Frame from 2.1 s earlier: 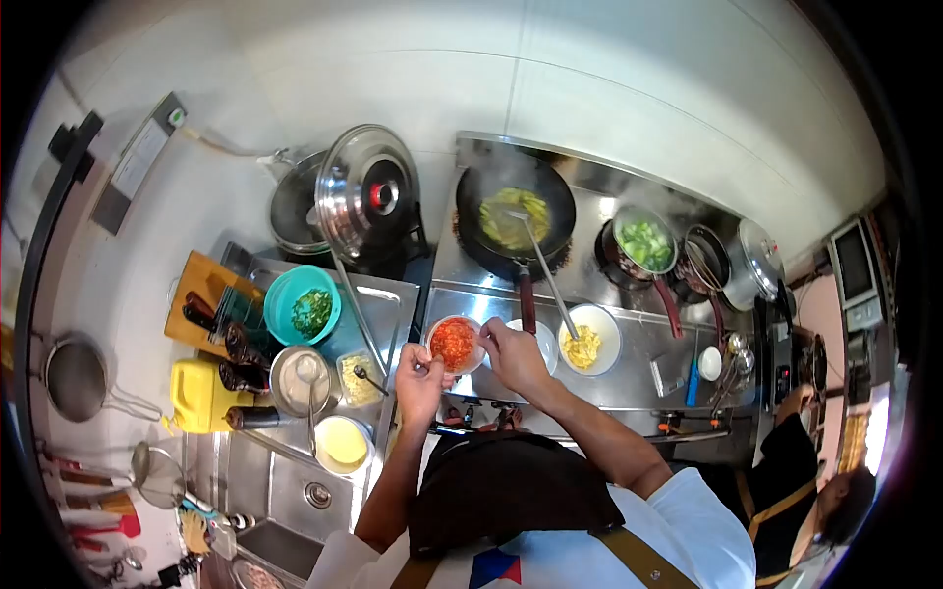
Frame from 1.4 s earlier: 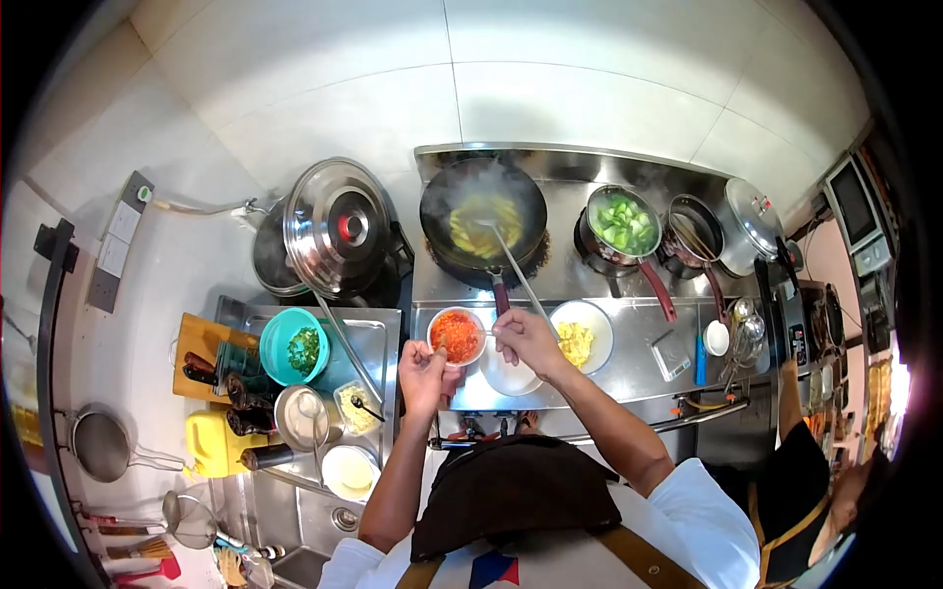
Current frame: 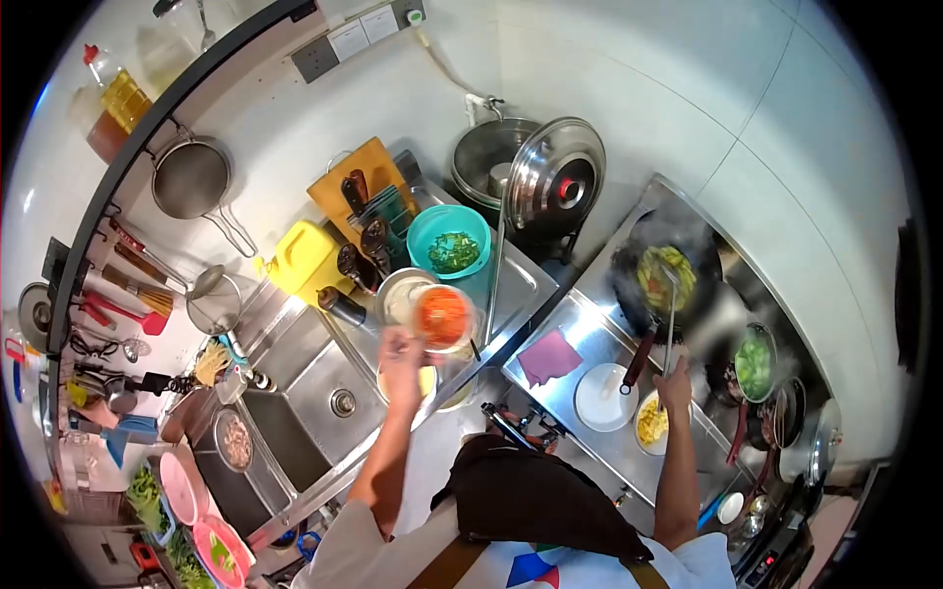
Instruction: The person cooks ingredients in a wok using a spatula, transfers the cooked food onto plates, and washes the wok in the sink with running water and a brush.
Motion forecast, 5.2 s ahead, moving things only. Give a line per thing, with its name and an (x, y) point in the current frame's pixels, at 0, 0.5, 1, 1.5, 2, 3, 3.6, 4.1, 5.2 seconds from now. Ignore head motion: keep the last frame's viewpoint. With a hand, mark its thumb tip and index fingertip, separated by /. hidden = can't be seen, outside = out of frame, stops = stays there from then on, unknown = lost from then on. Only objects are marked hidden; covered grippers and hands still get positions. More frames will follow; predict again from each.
long metal spatula: (672, 317) (679, 329) (688, 315) (689, 325) (698, 335) (732, 319) (725, 357) (712, 322) (712, 340)
small tub of chopped red chili: (442, 317) (364, 335) (368, 329) stops
white bowl for scrambled egg: (659, 421) (659, 421) (659, 421) (659, 421) (659, 421) (660, 431) (663, 250) (691, 245) (579, 410)
left hand: (419, 335)/(412, 337) (351, 341)/(350, 345) (348, 336)/(350, 341) (516, 354)/(515, 356) (630, 438)/(621, 444) (638, 436)/(636, 437) (649, 248)/(647, 236) (684, 239)/(692, 223) (547, 414)/(549, 406)
right hand: (661, 369)/(680, 350) (676, 373)/(680, 366) (682, 354)/(687, 349) (683, 360)/(687, 349) (699, 379)/(700, 375) (726, 360)/(725, 356) (717, 398)/(725, 379) (698, 387)/(707, 364) (705, 384)/(698, 379)

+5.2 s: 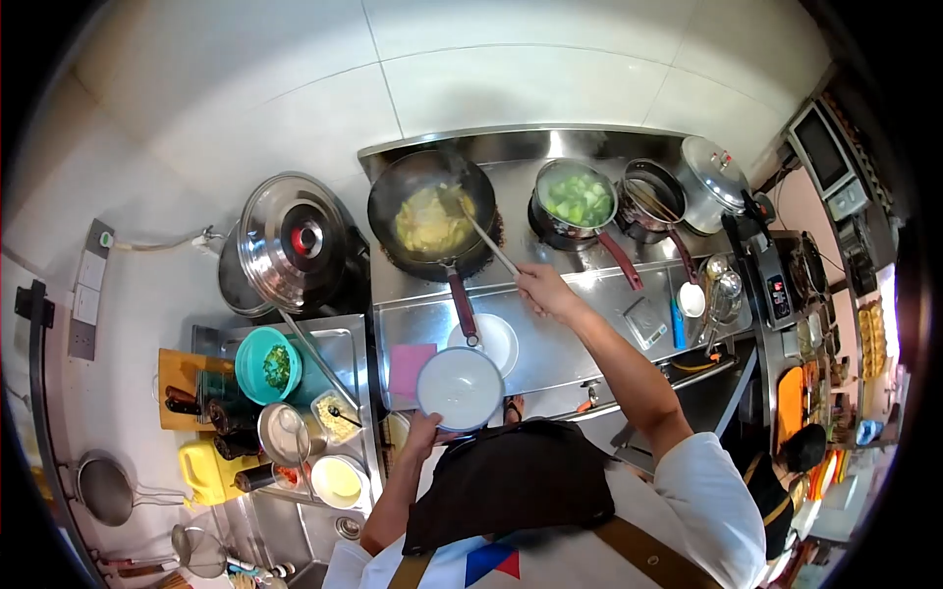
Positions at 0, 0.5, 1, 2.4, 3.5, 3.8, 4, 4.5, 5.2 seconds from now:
long metal spatula: (488, 240) (473, 236) (458, 236) (459, 209) (489, 198) (449, 209) (461, 198) (422, 206) (470, 234)
white bowl for scrambled egg: (460, 389) (561, 349) (556, 344) stops
left hand: (439, 417)/(440, 406) (546, 367)/(545, 360) (472, 408)/(476, 408) (416, 410)/(414, 397) (419, 415)/(417, 403) (421, 413)/(417, 401) (419, 412)/(416, 401) (419, 417)/(417, 405) (424, 406)/(423, 395)
right hand: (517, 279)/(511, 280) (510, 286)/(507, 287) (487, 276)/(488, 272) (495, 220)/(492, 225) (522, 190)/(529, 192) (486, 215)/(490, 211) (505, 193)/(516, 193) (468, 217)/(455, 211) (529, 245)/(519, 238)

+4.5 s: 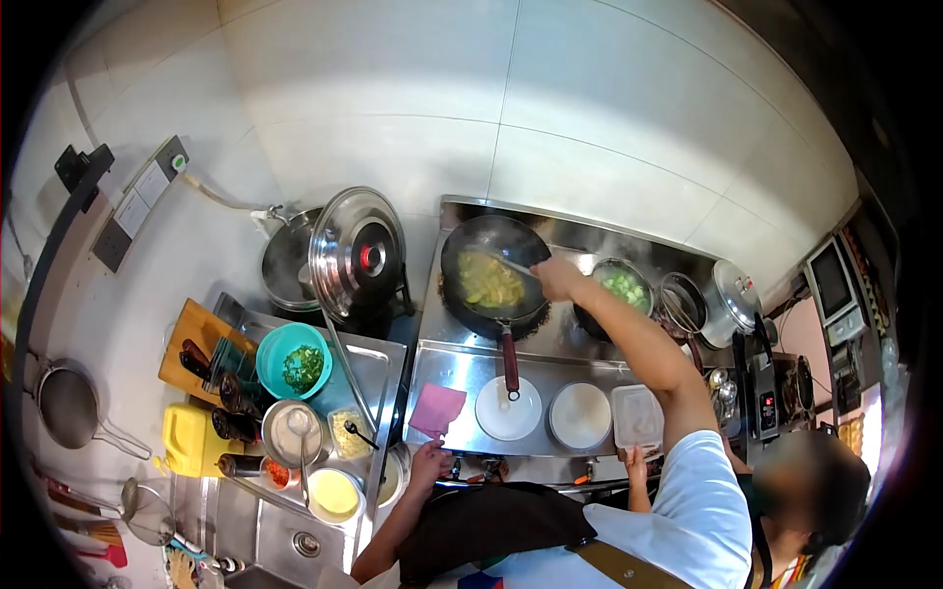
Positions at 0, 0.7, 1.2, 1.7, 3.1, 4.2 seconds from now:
long metal spatula: (511, 265) (554, 301) (538, 287) (508, 268) (542, 324) (562, 311)
left hand: (445, 453)/(443, 442) (453, 444)/(452, 433) (446, 449)/(445, 439) (450, 450)/(449, 439) (482, 375)/(478, 375) (491, 379)/(487, 378)
right hand: (549, 286)/(537, 278) (601, 322)/(592, 315) (579, 306)/(574, 302) (522, 279)/(524, 286) (562, 355)/(558, 359) (608, 330)/(600, 322)

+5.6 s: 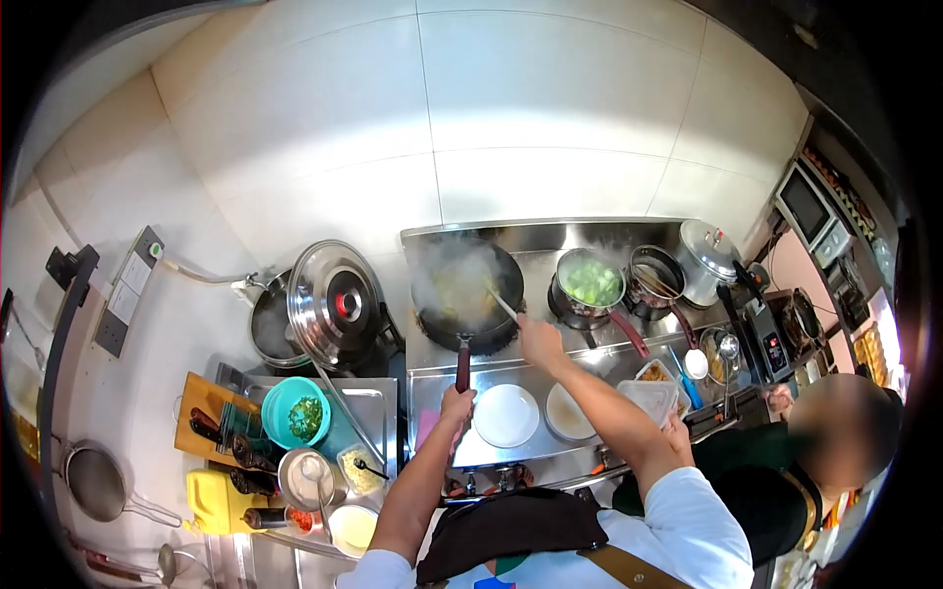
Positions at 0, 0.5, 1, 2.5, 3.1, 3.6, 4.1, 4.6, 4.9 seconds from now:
long metal spatula: (502, 305) (510, 318) (502, 314) (495, 315) (497, 330) (496, 327) (505, 322) (522, 293) (541, 276)
handful of chopped green scallions: hidden hidden hidden hidden hidden (307, 409) (294, 402) (436, 289) (449, 272)
left hand: (475, 391)/(472, 393) (476, 391)/(472, 393) (476, 390)/(472, 390) (477, 389)/(472, 391) (309, 402)/(299, 396) (310, 412)/(307, 403) (286, 386)/(288, 384) (441, 281)/(436, 277) (453, 268)/(449, 263)
right hand: (525, 333)/(521, 322) (539, 346)/(535, 340) (514, 335)/(515, 332) (527, 346)/(522, 338) (534, 368)/(533, 351) (529, 362)/(531, 349) (531, 354)/(536, 349) (546, 335)/(543, 335) (571, 297)/(570, 302)

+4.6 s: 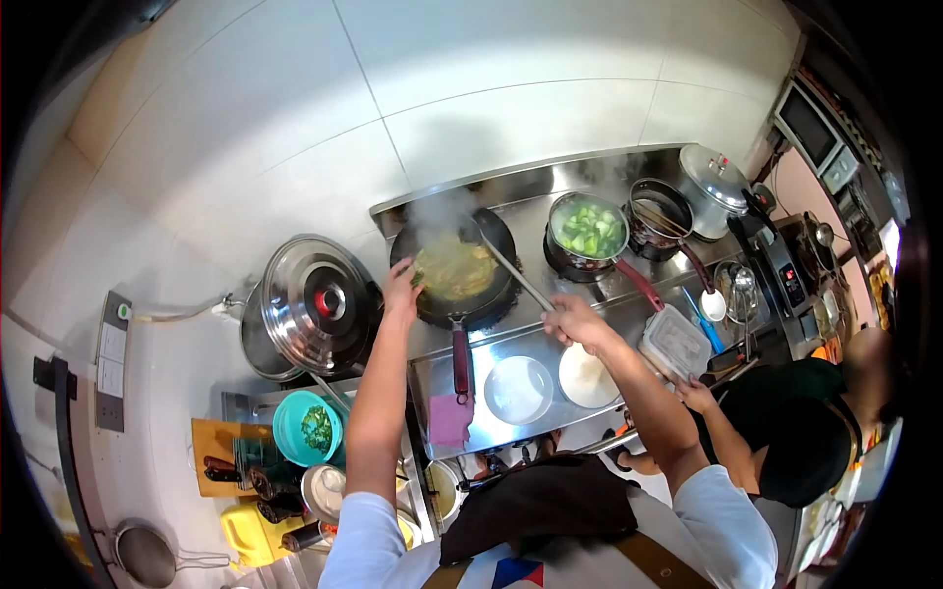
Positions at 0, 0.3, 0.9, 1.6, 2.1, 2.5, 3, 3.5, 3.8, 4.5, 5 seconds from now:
long metal spatula: (511, 269) (530, 250) (497, 258) (491, 286) (509, 249) (452, 243) (499, 306) (488, 315) (488, 306) (478, 293) (498, 262)
handful of chopped green scallions: (414, 275) (426, 250) hidden hidden hidden hidden hidden hidden hidden hidden hidden
left hand: (416, 267)/(411, 261) (430, 245)/(425, 239) (423, 231)/(426, 237) (463, 339)/(445, 337) (491, 356)/(484, 359) (484, 358)/(477, 362) (479, 347)/(472, 357) (476, 371)/(471, 384) (473, 369)/(471, 384) (471, 351)/(473, 360) (495, 439)/(499, 441)
right hand: (546, 316)/(543, 314) (569, 273)/(569, 277) (531, 272)/(534, 280) (532, 307)/(527, 298) (539, 242)/(548, 247) (494, 258)/(489, 252) (566, 323)/(554, 315) (552, 337)/(537, 326) (550, 334)/(535, 321) (524, 305)/(520, 300) (531, 249)/(538, 252)

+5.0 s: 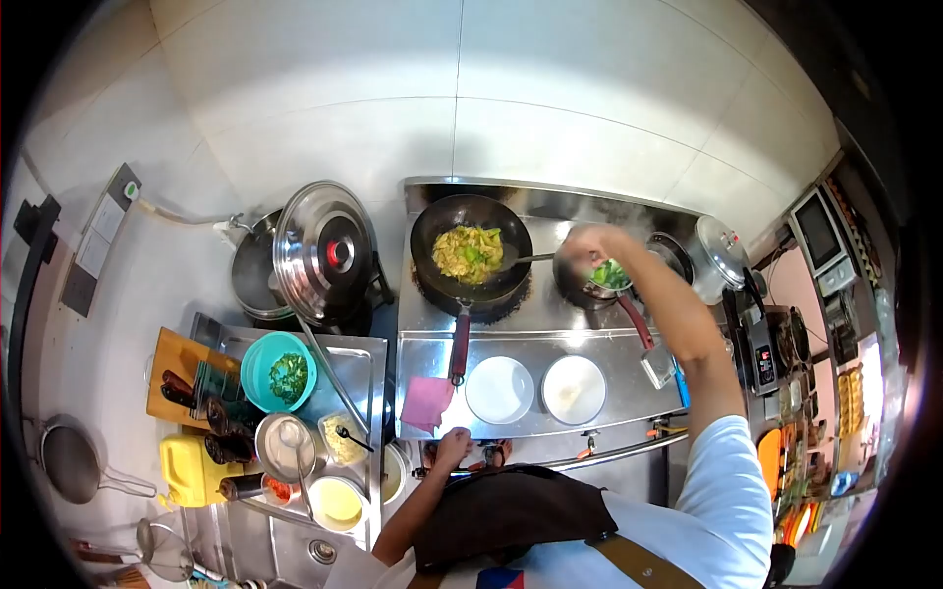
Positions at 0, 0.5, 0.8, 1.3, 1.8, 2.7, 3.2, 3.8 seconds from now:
black wok with dark red handle: (471, 249) (471, 249) (471, 249) (471, 249) (478, 254) (468, 296) (475, 328) (484, 336)
long metal spatula: (533, 258) (507, 240) (544, 243) (517, 248) (569, 253) (521, 342) (535, 369) (549, 385)
left hand: (469, 431)/(471, 434) (480, 468)/(477, 467) (478, 467)/(477, 465) (479, 456)/(475, 450) (489, 348)/(481, 350) (440, 418)/(441, 413) (421, 443)/(422, 439) (429, 450)/(429, 446)
right hand: (566, 255)/(572, 260) (545, 252)/(553, 254) (577, 244)/(584, 244) (549, 270)/(545, 264) (600, 269)/(599, 266) (562, 371)/(561, 362) (577, 410)/(579, 398) (591, 430)/(595, 417)

